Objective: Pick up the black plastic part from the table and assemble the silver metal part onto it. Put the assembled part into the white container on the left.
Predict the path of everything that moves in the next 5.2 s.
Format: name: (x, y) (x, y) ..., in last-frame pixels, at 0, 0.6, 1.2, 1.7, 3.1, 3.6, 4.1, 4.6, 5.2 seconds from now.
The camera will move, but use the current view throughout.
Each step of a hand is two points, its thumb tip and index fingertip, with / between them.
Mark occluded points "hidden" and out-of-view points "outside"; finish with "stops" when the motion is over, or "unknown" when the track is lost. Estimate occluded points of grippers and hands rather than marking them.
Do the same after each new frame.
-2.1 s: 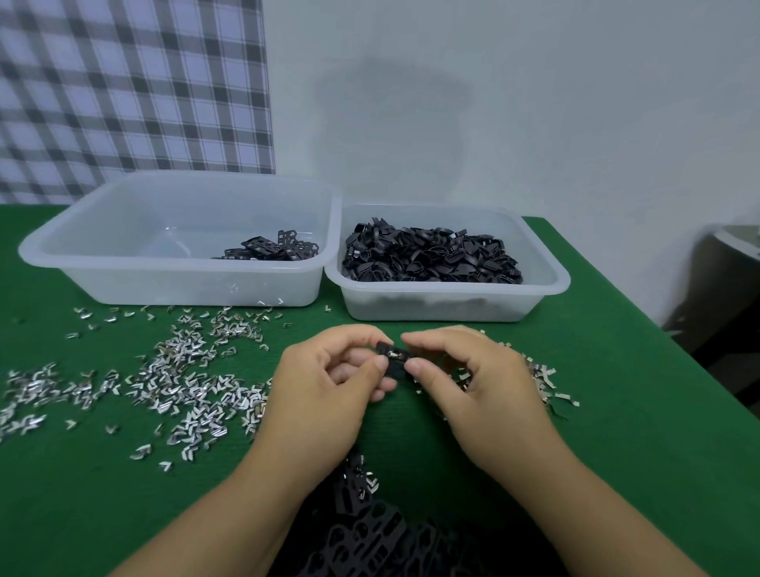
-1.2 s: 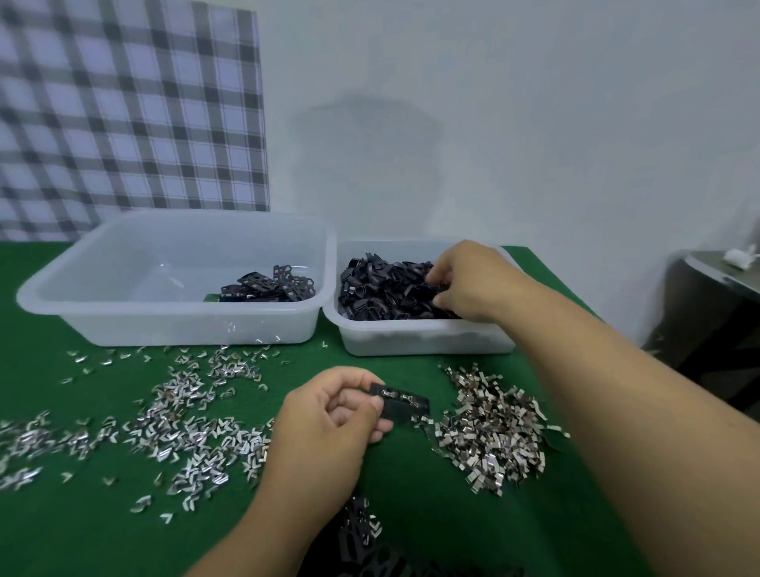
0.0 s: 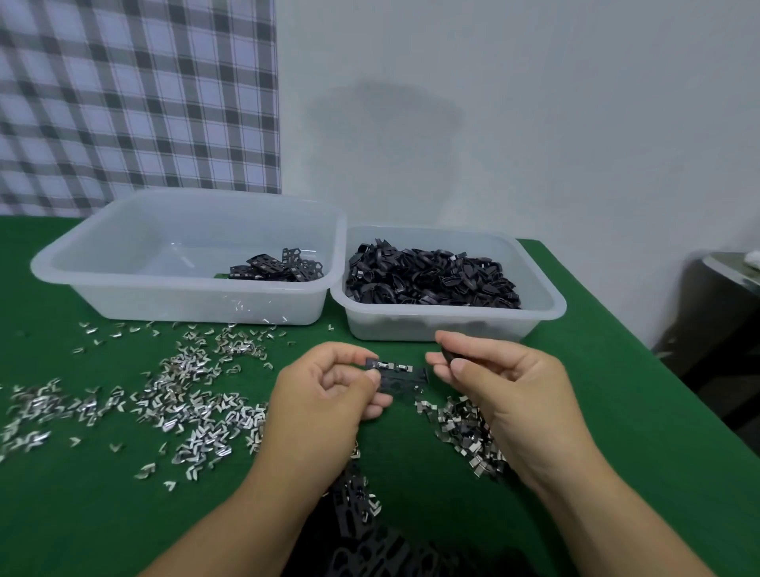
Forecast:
black perforated plastic plate: (397, 377) (397, 378) (398, 378) (396, 377) (395, 379) (374, 286) hidden hidden hidden
small black plastic cap: (450, 355) (452, 358) (455, 361) (443, 371) (420, 379) (402, 288) hidden hidden hidden
left hand: (376, 373)/(381, 364) (377, 373)/(382, 364) (379, 374)/(384, 365) (378, 372)/(381, 363) (372, 373)/(382, 361) (361, 352)/(379, 347) (364, 345)/(379, 357) (399, 517)/(402, 470) (429, 500)/(415, 490)
right hand: (445, 369)/(437, 341) (439, 371)/(441, 354) (440, 372)/(444, 349) (439, 372)/(439, 350) (420, 377)/(410, 376) (404, 289)/(395, 272) (315, 260)/(309, 262) (429, 451)/(419, 454) (437, 445)/(424, 449)

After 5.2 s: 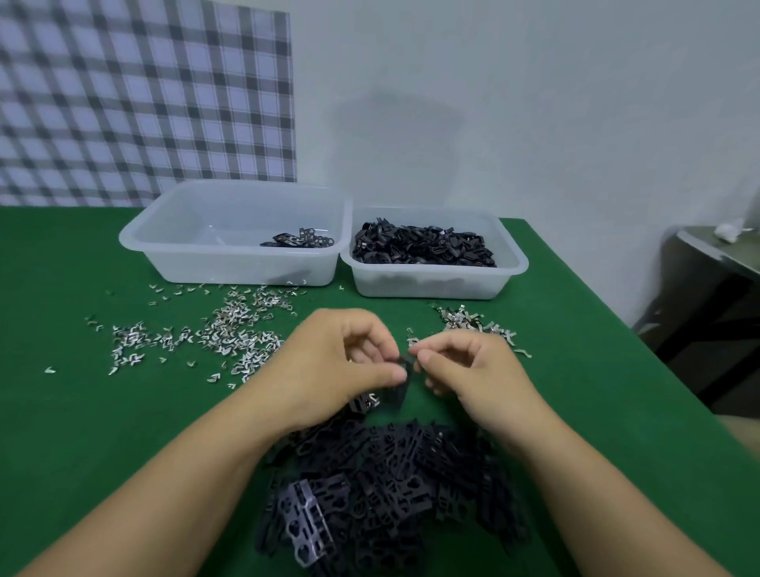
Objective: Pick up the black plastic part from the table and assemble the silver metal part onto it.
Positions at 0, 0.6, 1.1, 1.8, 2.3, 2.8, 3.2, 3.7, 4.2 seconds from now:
black perforated plastic plate: (397, 379) (409, 294) (383, 314) (387, 332) (392, 337) (394, 316) stops
silver metal clip: hidden hidden hidden (410, 321) (398, 322) (403, 310) (397, 311) stops
left hand: (407, 377)/(397, 366) (392, 289)/(386, 261) (374, 305)/(380, 305) (391, 314)/(395, 319) (391, 315)/(395, 326) (388, 318)/(386, 313) (391, 320)/(391, 316) stops
right hand: (417, 353)/(407, 354) (421, 297)/(422, 289) (412, 331)/(410, 335) (413, 326)/(411, 326) (400, 325)/(398, 320) (414, 310)/(412, 306) stops

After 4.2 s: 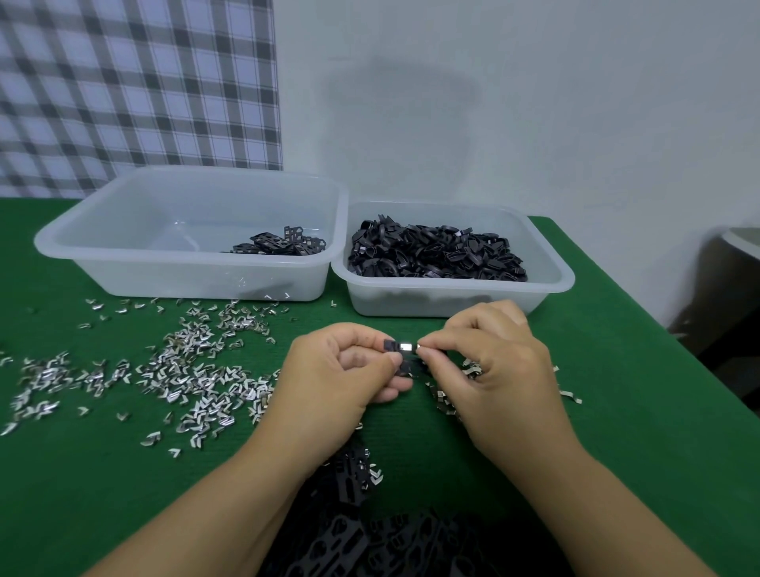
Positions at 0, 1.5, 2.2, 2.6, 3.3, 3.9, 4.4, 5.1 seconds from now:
black perforated plastic plate: (404, 356) (377, 329) (388, 358) (395, 392) (399, 351) stops
silver metal clip: (406, 347) (369, 321) hidden hidden (382, 338) (385, 340) (387, 341) hidden
silver metal clip: hidden hidden hidden (402, 356) (417, 345) (413, 346) (413, 346) (406, 344)
left hand: (401, 358)/(400, 353) (362, 328)/(364, 319) (364, 345)/(388, 337) (395, 343)/(402, 364) (382, 345)/(391, 328) (387, 346)/(395, 333) (387, 349)/(397, 336) (388, 355)/(400, 334)
right hand: (423, 347)/(424, 344) (420, 351)/(413, 345) (417, 355)/(412, 354) (407, 361)/(406, 351) (432, 354)/(429, 350) (428, 354)/(427, 351) (424, 354)/(425, 352) (417, 343)/(416, 350)

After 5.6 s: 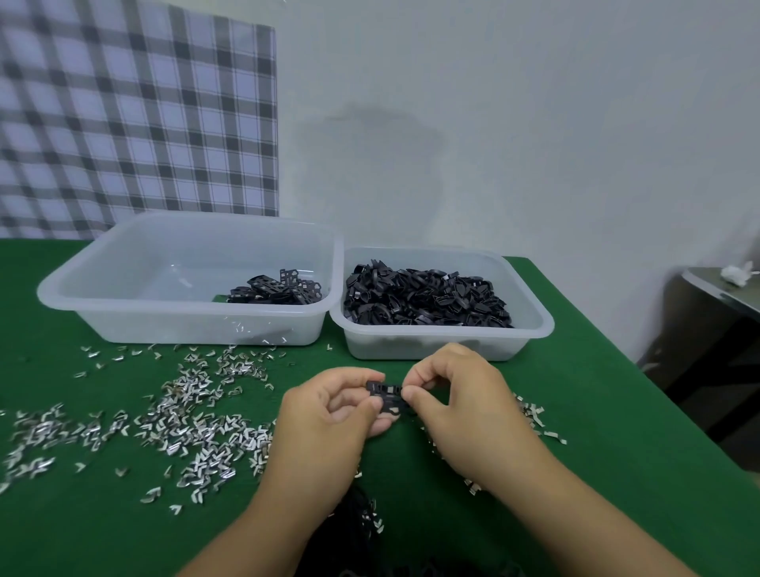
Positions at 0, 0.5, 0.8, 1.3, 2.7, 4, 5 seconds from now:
black perforated plastic plate: (388, 396) (352, 363) (351, 366) (373, 375) (398, 400) (363, 370) (372, 371)
silver metal clip: hidden (341, 354) (342, 358) (360, 366) hidden hidden hidden
silver metal clip: (393, 390) (359, 353) (358, 356) (379, 366) hidden hidden hidden
small V-shaped silver metal piece: hidden hidden (351, 476) hidden (401, 393) (362, 363) (373, 363)
left hand: (379, 400)/(390, 381) (336, 366)/(336, 347) (335, 372)/(335, 352) (356, 375)/(356, 356) (394, 406)/(394, 399) (340, 370)/(339, 354) (355, 370)/(348, 357)
right hand: (401, 383)/(404, 397) (387, 425)/(374, 399) (346, 484)/(335, 469) (390, 422)/(384, 427) (408, 399)/(418, 381) (384, 408)/(382, 377) (382, 419)/(378, 416)

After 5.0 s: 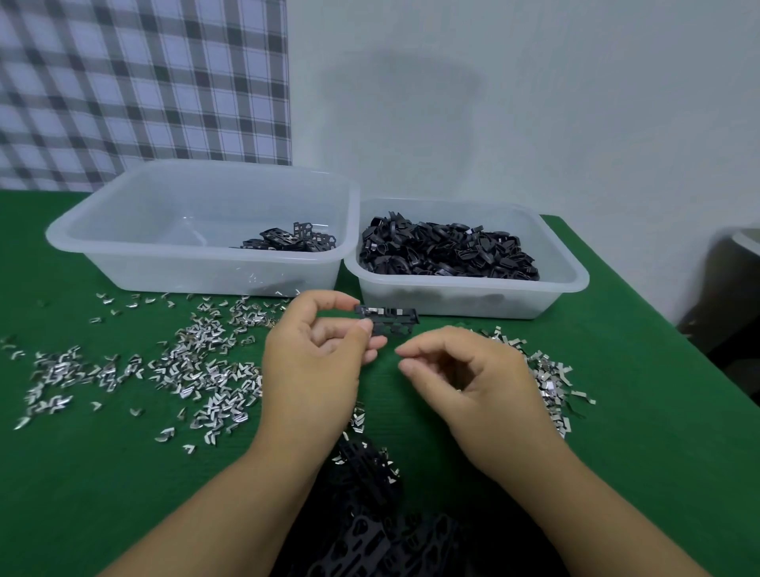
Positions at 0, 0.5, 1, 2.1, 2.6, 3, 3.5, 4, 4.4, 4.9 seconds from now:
black perforated plastic plate: (388, 320) (407, 329) (410, 333) (410, 342) (417, 344) (422, 360) (421, 359) (416, 351) stops
small V-shaped silver metal piece: (389, 312) (407, 321) (409, 326) hidden hidden hidden hidden hidden hidden hidden
left hand: (370, 319)/(363, 304) (388, 330)/(384, 313) (395, 335)/(391, 314) (402, 346)/(412, 330) (418, 349)/(421, 337) (409, 350)/(410, 348) (407, 347)/(410, 348) (399, 337)/(401, 342) stops
right hand: (399, 369)/(394, 364) (426, 340)/(432, 338) (443, 330)/(435, 319) (425, 342)/(425, 336) (425, 349)/(413, 337) (452, 275)/(436, 270) (457, 257)/(451, 253) (469, 238)/(462, 247) (467, 272)/(448, 262) (460, 243)/(456, 253)

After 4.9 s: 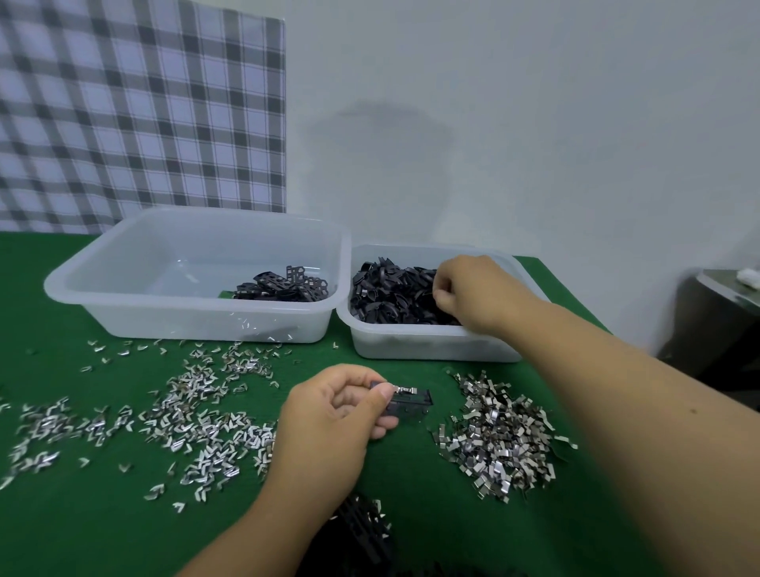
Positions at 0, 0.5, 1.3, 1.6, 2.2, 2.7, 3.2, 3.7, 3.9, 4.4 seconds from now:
small black plastic cap: hidden hidden (443, 375) (431, 388) (428, 393) (428, 393) (433, 391) (430, 393) stops
right hand: (446, 290)/(443, 300) (437, 297)/(434, 300) (440, 386)/(437, 365) (431, 393)/(431, 385) (428, 399)/(426, 394) (428, 396)/(419, 384) (433, 393)/(427, 384) (429, 392)/(421, 383) (429, 393)/(420, 387) (423, 396)/(415, 397)

